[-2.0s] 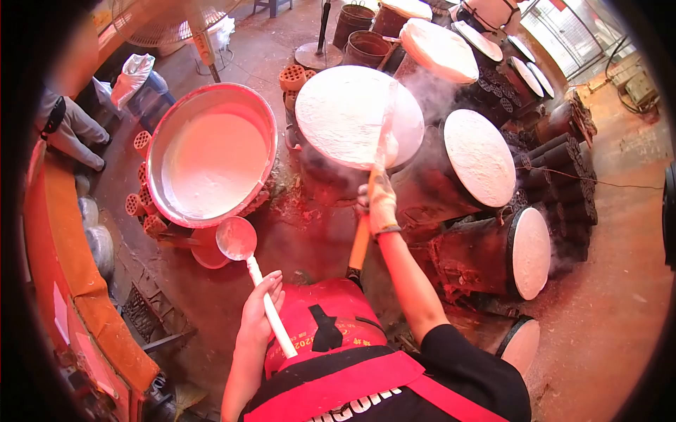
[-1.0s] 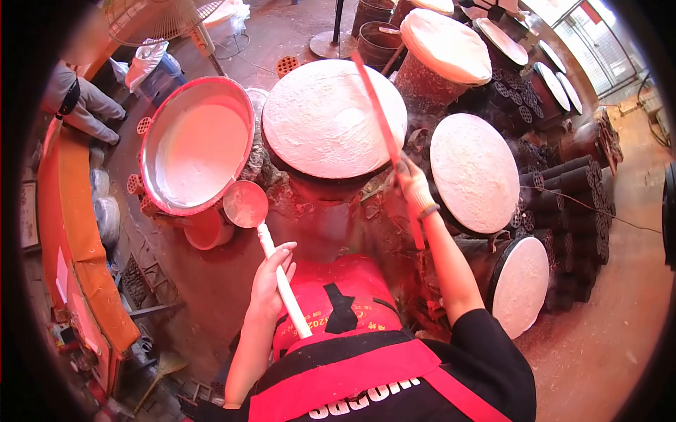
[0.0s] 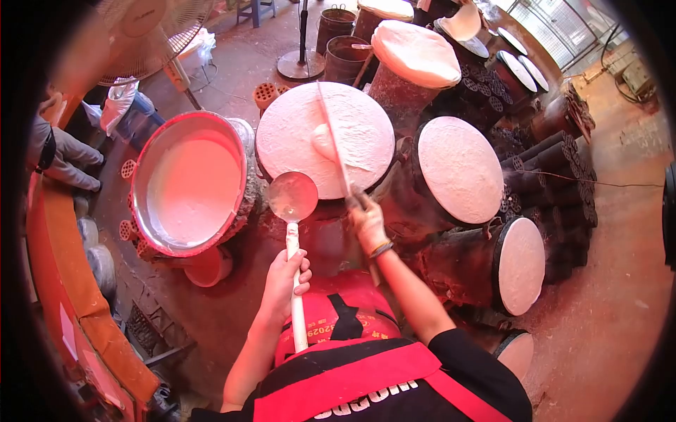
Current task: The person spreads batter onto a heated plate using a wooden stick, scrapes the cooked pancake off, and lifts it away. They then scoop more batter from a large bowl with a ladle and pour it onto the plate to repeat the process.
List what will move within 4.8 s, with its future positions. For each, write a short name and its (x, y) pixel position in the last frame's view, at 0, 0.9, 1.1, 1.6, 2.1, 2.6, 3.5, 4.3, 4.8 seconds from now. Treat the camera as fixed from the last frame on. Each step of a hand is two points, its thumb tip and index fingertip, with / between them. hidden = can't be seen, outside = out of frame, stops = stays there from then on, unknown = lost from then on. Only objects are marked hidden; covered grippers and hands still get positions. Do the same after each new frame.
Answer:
metal ladle with wooden handle: (293, 238) (297, 158) (270, 158) (227, 251) (227, 250) (302, 257) (513, 334) (515, 381) outside
long flat wooden stick: (345, 179) (338, 185) (347, 198) (349, 225) (359, 217) (295, 245) (529, 335) hidden outside
thin round pancake: (517, 354) (517, 354) (517, 354) (517, 354) (517, 354) (517, 354) (517, 380) outside outside
left hand: (301, 251)/(302, 254) (301, 156)/(307, 158) (275, 166)/(277, 172) (232, 257)/(233, 258) (231, 260)/(235, 258) (299, 269)/(307, 266) (511, 337)/(508, 339) (515, 378)/(513, 385) outside
right hand: (352, 197)/(354, 189) (339, 204)/(340, 193) (343, 224)/(351, 209) (363, 261)/(355, 249) (361, 260)/(368, 244) (320, 292)/(318, 275) (521, 342)/(521, 347) unknown

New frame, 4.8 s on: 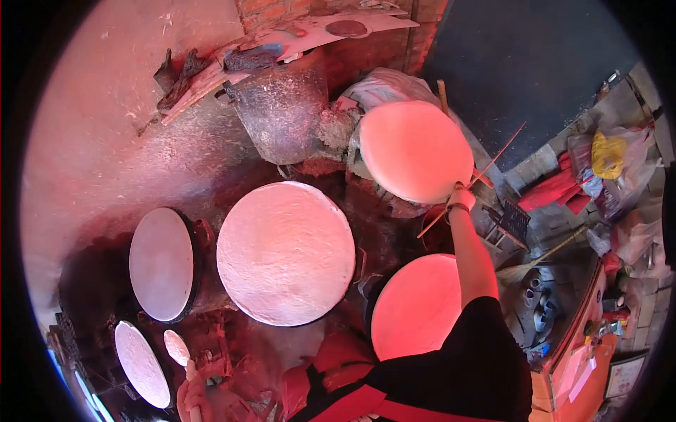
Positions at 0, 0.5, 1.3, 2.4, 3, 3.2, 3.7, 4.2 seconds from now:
metal ladle with wooden handle: (191, 368) outside outside hidden outside outside (100, 333) (148, 261)
long flat wooden stick: (471, 184) (294, 260) outside hidden outside outside (130, 327) (190, 280)
left hand: (200, 357)/(209, 349) outside outside unknown
right hand: (458, 178)/(455, 182) (301, 289)/(300, 288) outside unknown

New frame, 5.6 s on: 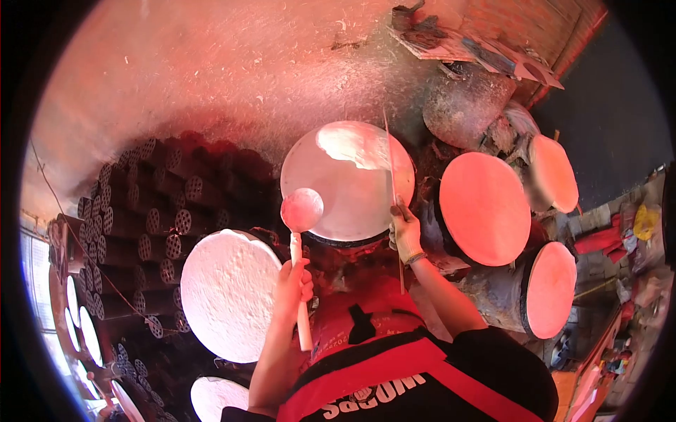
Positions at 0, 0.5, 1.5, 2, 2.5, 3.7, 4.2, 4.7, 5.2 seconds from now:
metal ladle with wooden handle: (297, 249) (316, 254) (335, 289) (349, 303) (324, 309) (310, 359) (344, 323) (385, 294) (381, 280)
long flat wooden stick: (395, 198) (378, 187) (373, 184) (404, 200) (401, 244) (333, 260) (383, 246) (416, 210) (416, 211)
left hand: (299, 259)/(307, 260) (331, 266)/(334, 271) (351, 291)/(350, 290) (362, 305)/(361, 303) (337, 317)/(338, 313) (326, 370)/(324, 364) (355, 332)/(357, 327) (395, 303)/(396, 299) (389, 288)/(388, 283)
right hand: (383, 208)/(383, 199) (396, 201)/(389, 191) (404, 189)/(390, 185) (439, 206)/(425, 202) (433, 268)/(424, 253) (345, 264)/(338, 261) (400, 254)/(392, 254) (416, 220)/(408, 211) (422, 220)/(416, 211)

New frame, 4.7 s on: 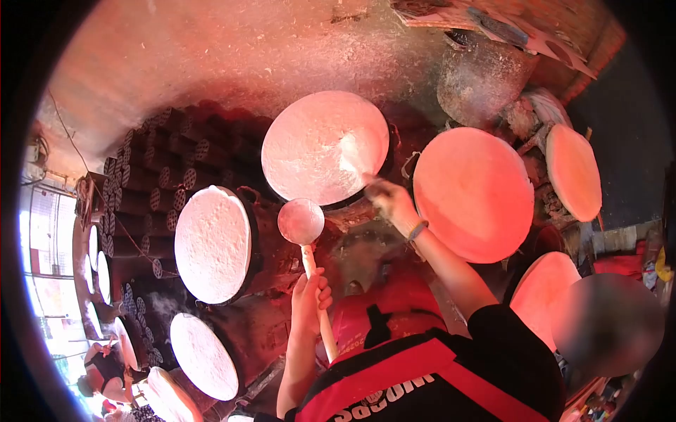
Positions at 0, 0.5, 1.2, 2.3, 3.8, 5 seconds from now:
metal ladle with wooden handle: (308, 260) (308, 246) (301, 203) (471, 347) (511, 199) (575, 337)
long flat wooden stick: (371, 181) (374, 183) (364, 204) (591, 289) (569, 172) (557, 360)
thin round pancake: (543, 293) (543, 293) (543, 293) (543, 293) (588, 167) (577, 173)
left hand: (315, 271)/(321, 268) (313, 254)/(317, 250) (297, 204)/(299, 208) (460, 356)/(469, 356) (513, 210)/(509, 212) (566, 348)/(569, 340)
right hand: (367, 191)/(364, 182) (377, 193)/(377, 183) (369, 218)/(367, 209) (587, 311)/(587, 310) (598, 191)/(600, 185) (537, 390)/(542, 380)

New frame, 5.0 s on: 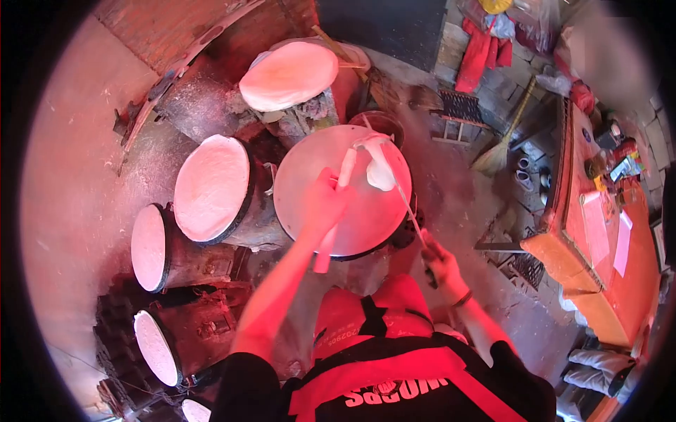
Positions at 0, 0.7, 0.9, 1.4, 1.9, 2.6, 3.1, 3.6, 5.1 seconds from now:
metal ladle with wooden handle: (345, 172) (272, 229) (256, 281) (247, 310) (271, 317) (299, 328) (305, 345) (281, 315) (256, 340)
long flat wooden stick: (407, 204) (392, 222) (361, 215) (377, 229) (351, 206) (382, 183) (363, 174) (367, 236) (353, 277)
left hand: (351, 190)/(344, 181) (283, 234)/(281, 241) (269, 287)/(267, 293) (255, 307)/(255, 309) (282, 312)/(283, 317) (303, 319)/(306, 319) (312, 338)/(316, 337) (290, 316)/(294, 315) (266, 344)/(272, 340)
right hand: (424, 253)/(423, 236) (379, 234)/(385, 221) (353, 228)/(361, 218) (367, 234)/(376, 222) (371, 229)/(370, 215) (391, 196)/(386, 187) (389, 193)/(375, 184) (394, 264)/(385, 251) (359, 295)/(354, 288)

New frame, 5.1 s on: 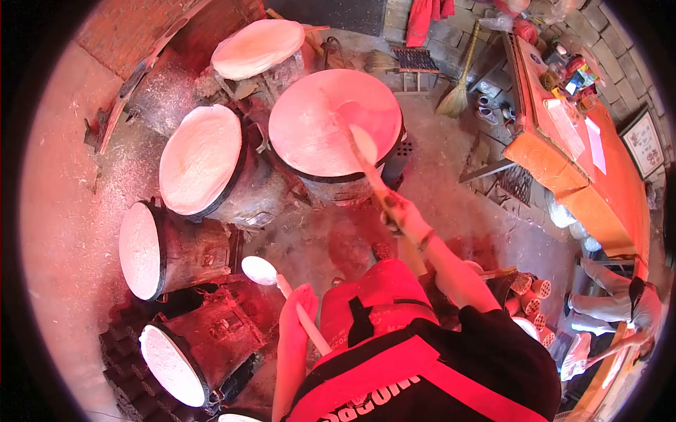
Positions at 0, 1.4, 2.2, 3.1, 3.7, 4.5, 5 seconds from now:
metal ladle with wooden handle: (287, 290) (308, 233) (310, 174) (272, 266) (178, 287) (152, 202) (173, 139)
long flat wooden stick: (375, 181) (397, 150) (384, 171) (300, 164) (185, 173) (311, 29) (290, 34)
thin round pancake: (201, 159) (201, 159) (201, 159) (201, 159) (187, 159) (261, 50) (245, 40)
left hand: (301, 289)/(305, 286) (320, 242)/(322, 241) (320, 173)/(318, 178) (279, 270)/(282, 269) (183, 286)/(185, 286) (152, 211)/(156, 200) (175, 144)/(181, 143)
right hand: (388, 195)/(378, 196) (397, 159)/(396, 152) (386, 201)/(388, 187) (343, 200)/(339, 179) (191, 153)/(194, 153) (301, 34)/(303, 39) (285, 39)/(283, 46)

